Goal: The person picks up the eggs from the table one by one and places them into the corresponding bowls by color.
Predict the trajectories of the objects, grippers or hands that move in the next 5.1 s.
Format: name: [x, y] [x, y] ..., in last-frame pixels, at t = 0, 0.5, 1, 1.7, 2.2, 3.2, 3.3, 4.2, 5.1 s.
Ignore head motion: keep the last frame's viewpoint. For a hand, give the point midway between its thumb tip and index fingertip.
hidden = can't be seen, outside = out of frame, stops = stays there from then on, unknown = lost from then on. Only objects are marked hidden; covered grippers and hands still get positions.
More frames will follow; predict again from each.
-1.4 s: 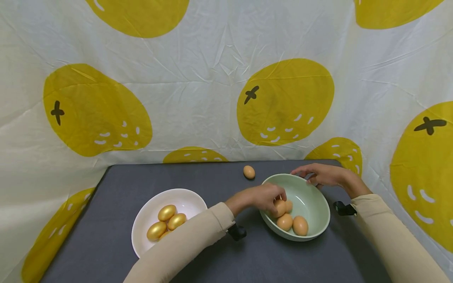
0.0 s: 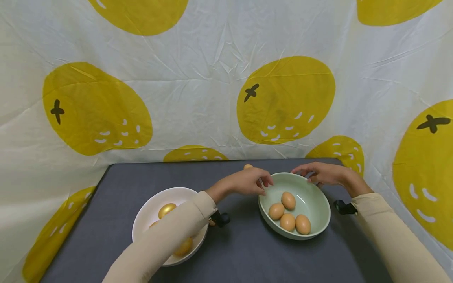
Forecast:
brown egg: [212, 221] [212, 221] [212, 221] [213, 218] [214, 220] [223, 198] [223, 197] [230, 188] [246, 190]
left hand: [274, 192] [247, 197] [231, 206] [223, 213] [222, 218] [230, 200] [230, 198] [238, 187] [253, 187]

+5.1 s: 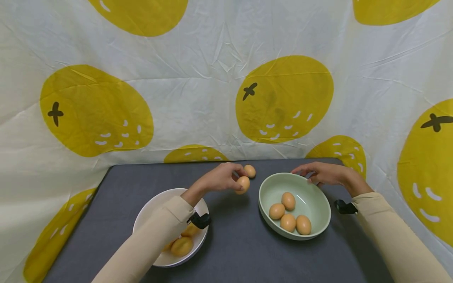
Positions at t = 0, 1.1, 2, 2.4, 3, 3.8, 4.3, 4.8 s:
brown egg: [242, 185] [262, 187] [275, 190] [280, 194] [281, 194] [284, 201] [289, 207] [289, 207]
left hand: [250, 184] [270, 186] [284, 190] [288, 193] [289, 193] [292, 200] [289, 194] [278, 180]

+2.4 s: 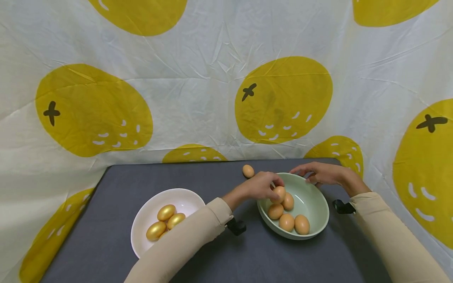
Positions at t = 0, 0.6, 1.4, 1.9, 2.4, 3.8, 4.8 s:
brown egg: [278, 194] [279, 195] [282, 201] [287, 207] stops
left hand: [287, 194] [288, 193] [290, 201] [288, 195] [277, 180] [257, 165] [255, 174]

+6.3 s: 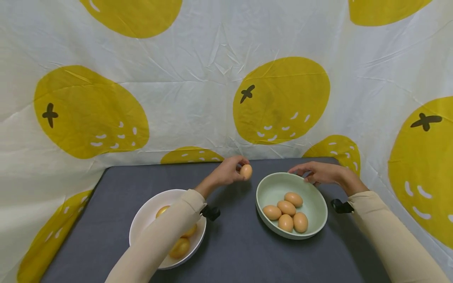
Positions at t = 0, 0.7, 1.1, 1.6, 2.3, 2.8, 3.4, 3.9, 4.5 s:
brown egg: [246, 172] [255, 177] [260, 179] [263, 183] [271, 189] [275, 192] [279, 198] stops
left hand: [252, 172] [262, 177] [266, 180] [271, 184] [278, 189] [283, 193] [286, 199] stops

